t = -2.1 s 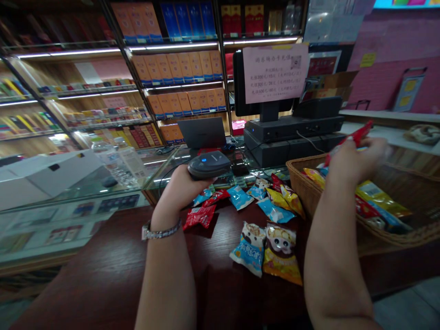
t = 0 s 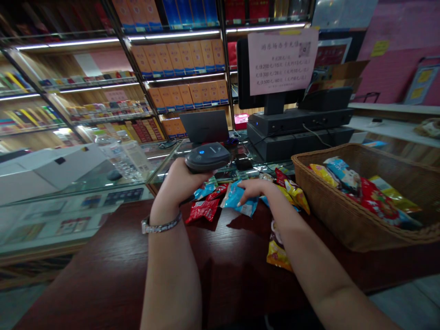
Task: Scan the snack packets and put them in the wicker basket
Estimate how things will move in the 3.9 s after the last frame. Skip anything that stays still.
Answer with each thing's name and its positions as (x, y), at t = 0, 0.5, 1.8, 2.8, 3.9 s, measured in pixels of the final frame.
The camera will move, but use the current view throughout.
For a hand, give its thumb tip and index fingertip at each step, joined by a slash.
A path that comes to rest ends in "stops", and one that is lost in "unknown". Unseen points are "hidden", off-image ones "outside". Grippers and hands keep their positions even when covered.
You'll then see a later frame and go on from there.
blue cartoon snack packet: (239, 199) (258, 150) (367, 142) (371, 179) (371, 179)
blue cartoon snack packet: (243, 190) (243, 190) (243, 190) hidden (243, 173)
left hand: (215, 173)/(210, 174) (223, 174)/(221, 164) (221, 174)/(217, 170) (216, 174)/(209, 176) (215, 173)/(209, 175)
right hand: (240, 208)/(238, 197) (257, 144)/(256, 145) (354, 147)/(376, 128) unknown

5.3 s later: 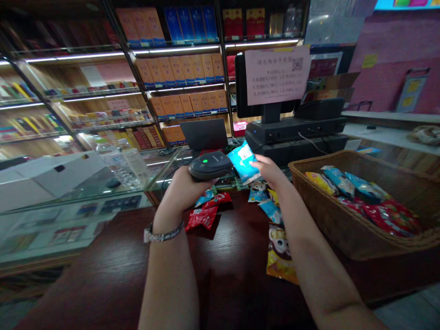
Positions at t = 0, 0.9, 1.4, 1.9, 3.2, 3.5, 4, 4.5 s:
dark grey barcode scanner: (211, 166) (210, 166) (208, 165) (208, 165) (197, 152) (197, 151) (211, 162) (218, 166)
blue cartoon snack packet: (244, 162) (362, 195) stops
yellow cartoon snack packet: (273, 196) (273, 196) (275, 202) (276, 208) (230, 179) (230, 178) (261, 142) (260, 142)
left hand: (218, 180)/(214, 177) (216, 181)/(209, 185) (216, 181)/(210, 183) (215, 181)/(210, 183) (212, 167)/(207, 164) (212, 167)/(207, 164) (220, 177)/(215, 175) (226, 181)/(223, 172)
right hand: (249, 164)/(242, 158) (307, 152)/(311, 142) (266, 199)/(268, 194) (270, 208)/(267, 200) unknown

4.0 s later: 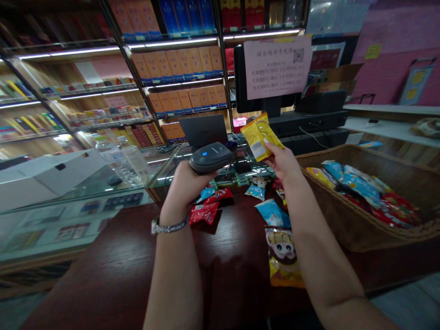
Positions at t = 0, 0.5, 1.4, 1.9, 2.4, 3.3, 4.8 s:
yellow cartoon snack packet: (261, 137) (260, 137) (310, 161) (334, 173) stops
yellow cartoon snack packet: (295, 200) (295, 200) (295, 200) (285, 201) (278, 198) (238, 176) (242, 151)
right hand: (264, 143)/(263, 141) (263, 143)/(263, 141) (297, 149)/(304, 144) (273, 196)/(276, 194) (269, 188)/(268, 185) (244, 153)/(242, 151) (242, 161)/(244, 149)

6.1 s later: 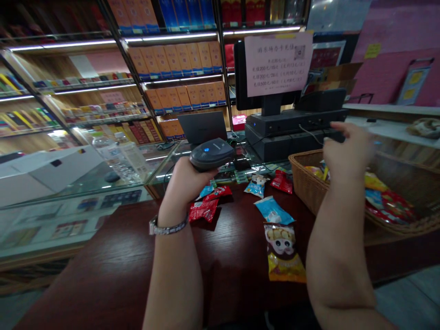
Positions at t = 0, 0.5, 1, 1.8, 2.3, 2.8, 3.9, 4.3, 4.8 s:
dark grey barcode scanner: (212, 154) (227, 177) (228, 179) (211, 153) (199, 146) (201, 146) (216, 155) (214, 153) (212, 153)
blue cartoon snack packet: (274, 212) (269, 211) (266, 209) (252, 144) (234, 150) (236, 155) (251, 143) (305, 135) (302, 156)
left hand: (219, 170)/(216, 169) (227, 193)/(230, 183) (229, 196)/(231, 183) (220, 168)/(216, 163) (219, 156)/(212, 150) (221, 159)/(216, 153) (225, 168)/(219, 173) stops
right hand: (325, 140)/(329, 124) (268, 206)/(267, 198) (261, 203)/(263, 195) (259, 147)/(259, 142) (241, 156)/(239, 151) (239, 152)/(235, 152) (258, 140)/(255, 140) (315, 134)/(313, 128) (318, 148)/(315, 138)

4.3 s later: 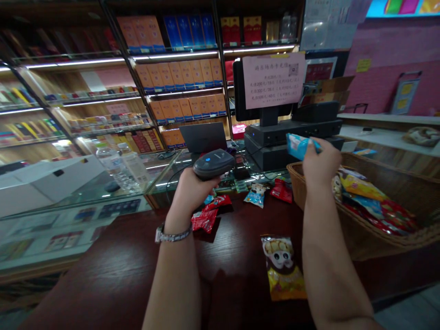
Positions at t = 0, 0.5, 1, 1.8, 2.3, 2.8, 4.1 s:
dark grey barcode scanner: (214, 164) (212, 164) (208, 163) (214, 164) (232, 199) (216, 189) (205, 161)
blue cartoon snack packet: (301, 147) (299, 166) (300, 165) (315, 173) stops
yellow and brown cartoon snack packet: (282, 267) (282, 267) (282, 267) (282, 268) (266, 244) (238, 195) (243, 157)
left hand: (223, 179)/(218, 182) (222, 178)/(218, 180) (219, 178)/(213, 182) (223, 182)/(218, 181) (229, 219)/(235, 206) (216, 207)/(222, 193) (220, 175)/(216, 171)
right hand: (311, 145)/(309, 138) (316, 158)/(312, 148) (296, 167)/(300, 168) (263, 238)/(261, 236) (261, 224)/(259, 219) (249, 185)/(245, 182) (248, 152)/(247, 153)

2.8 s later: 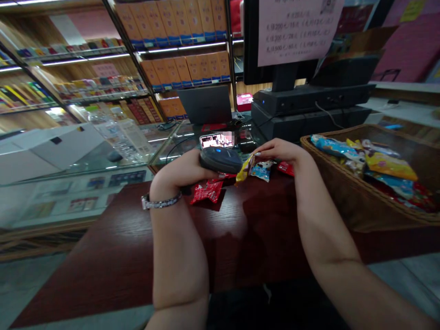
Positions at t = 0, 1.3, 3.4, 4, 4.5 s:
dark grey barcode scanner: (221, 159) (209, 126) (223, 133) (231, 147) (229, 147)
yellow and brown cartoon snack packet: (247, 166) (255, 122) (384, 136) stops
red snack packet: (285, 168) (285, 168) hidden (270, 183) (275, 182)
left hand: (222, 178)/(228, 165) (227, 143)/(222, 139) (234, 151)/(229, 148) (237, 163)/(235, 157) (234, 163)/(233, 158)
right hand: (257, 157)/(252, 155) (260, 119)/(257, 121) unknown

